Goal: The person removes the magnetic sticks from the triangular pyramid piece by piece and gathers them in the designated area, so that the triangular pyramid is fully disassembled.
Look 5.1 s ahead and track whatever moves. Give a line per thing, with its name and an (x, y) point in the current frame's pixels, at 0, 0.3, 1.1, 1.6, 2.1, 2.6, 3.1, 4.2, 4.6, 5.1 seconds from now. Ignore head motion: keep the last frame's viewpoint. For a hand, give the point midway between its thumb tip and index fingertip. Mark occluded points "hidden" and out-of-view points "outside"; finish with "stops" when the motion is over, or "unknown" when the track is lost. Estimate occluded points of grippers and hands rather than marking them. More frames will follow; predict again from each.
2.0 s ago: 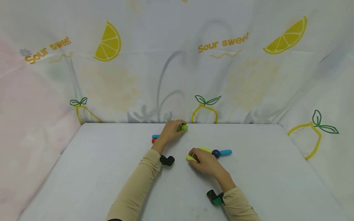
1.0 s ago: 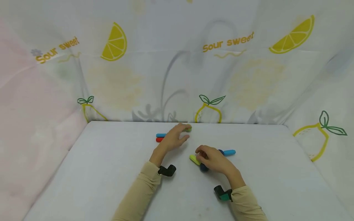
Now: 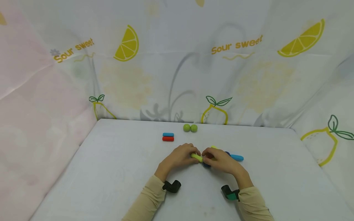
yellow magnetic stick: (197, 157) (196, 157) (194, 160) (189, 158) (175, 148) (169, 145) stops
left hand: (196, 160) (195, 160) (193, 164) (188, 161) (174, 150) (167, 145) (165, 144) (164, 141) (179, 143) (203, 162)
right hand: (200, 159) (199, 162) (198, 162) (200, 161) (199, 161) (199, 161) (200, 163) (207, 160) (204, 160) (203, 160)

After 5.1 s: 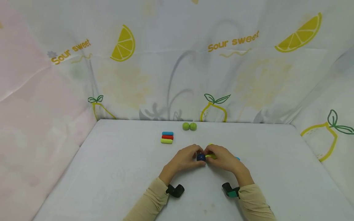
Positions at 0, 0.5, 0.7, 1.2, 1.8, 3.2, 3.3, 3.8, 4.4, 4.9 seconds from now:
dark blue magnetic ball: (201, 158) (200, 158) (199, 158) (196, 152) (183, 130) (180, 124) (179, 124) (179, 125) (174, 123) (174, 123)
light blue magnetic stick: (238, 159) (237, 159) (236, 158) (234, 158) (234, 158) (232, 157) (232, 157) (232, 157) (236, 157) (228, 149)
left hand: (202, 160) (201, 160) (199, 160) (196, 152) (181, 131) (178, 125) (178, 125) (178, 123) (203, 142) (207, 151)
right hand: (203, 157) (202, 158) (202, 159) (201, 159) (200, 159) (198, 159) (198, 158) (198, 158) (203, 157) (211, 167)

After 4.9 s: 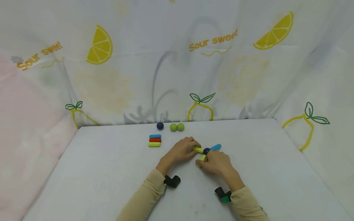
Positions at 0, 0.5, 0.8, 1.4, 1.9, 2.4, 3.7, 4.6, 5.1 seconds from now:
yellow magnetic stick: (198, 150) (193, 152) (191, 155) (192, 159) (192, 160) (193, 160) (190, 160) (165, 149) (153, 148)
light blue magnetic stick: (216, 147) (202, 143) (199, 144) (194, 147) stops
dark blue magnetic ball: (207, 151) (202, 152) (201, 153) stops
left hand: (196, 151) (190, 153) (191, 155) (192, 161) (193, 161) (192, 161) (191, 162) (165, 151) (153, 149)
right hand: (200, 167) (208, 168) (206, 164) (197, 156) stops

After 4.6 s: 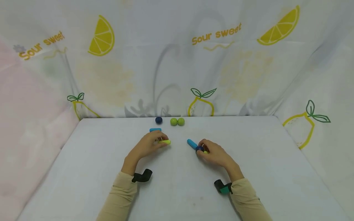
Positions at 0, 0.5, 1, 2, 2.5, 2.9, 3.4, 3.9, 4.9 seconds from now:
yellow magnetic stick: (165, 142) (153, 141) (154, 141) (152, 142) (153, 140) (150, 142) stops
light blue magnetic stick: (192, 144) (192, 144) (192, 144) (192, 145) (191, 145) (191, 146) (191, 148) (190, 149) (171, 144)
left hand: (164, 144) (153, 142) (154, 143) (150, 145) (154, 142) (172, 144) (185, 150) (189, 149) (171, 146)

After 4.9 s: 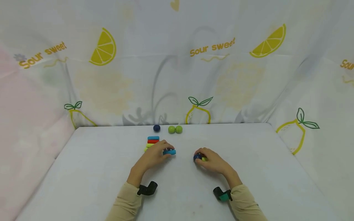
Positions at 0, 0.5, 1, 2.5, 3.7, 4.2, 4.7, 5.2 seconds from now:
light blue magnetic stick: (170, 152) (158, 151) (152, 153) stops
dark blue magnetic ball: (197, 158) (197, 158) (197, 158) (195, 160) (194, 162) (195, 162) (192, 146) (191, 130)
left hand: (169, 154) (157, 153) (151, 155) (184, 161) (194, 164) (194, 164) (191, 147) (189, 131)
right hand: (192, 158) (192, 158) (192, 159) (197, 164) (196, 165) stops

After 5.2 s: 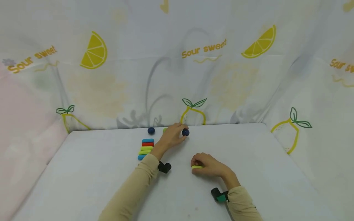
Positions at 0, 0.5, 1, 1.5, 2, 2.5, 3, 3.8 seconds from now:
yellow magnetic stick: (197, 167) (198, 169) (198, 168) (196, 163) (188, 164) (173, 162) (155, 156) (142, 159)
left hand: (184, 133) (181, 130) (180, 130) (189, 153) (183, 166) (169, 164) (150, 158) (136, 161)
right hand: (190, 170) (192, 172) (199, 171) (196, 166) (188, 166) stops

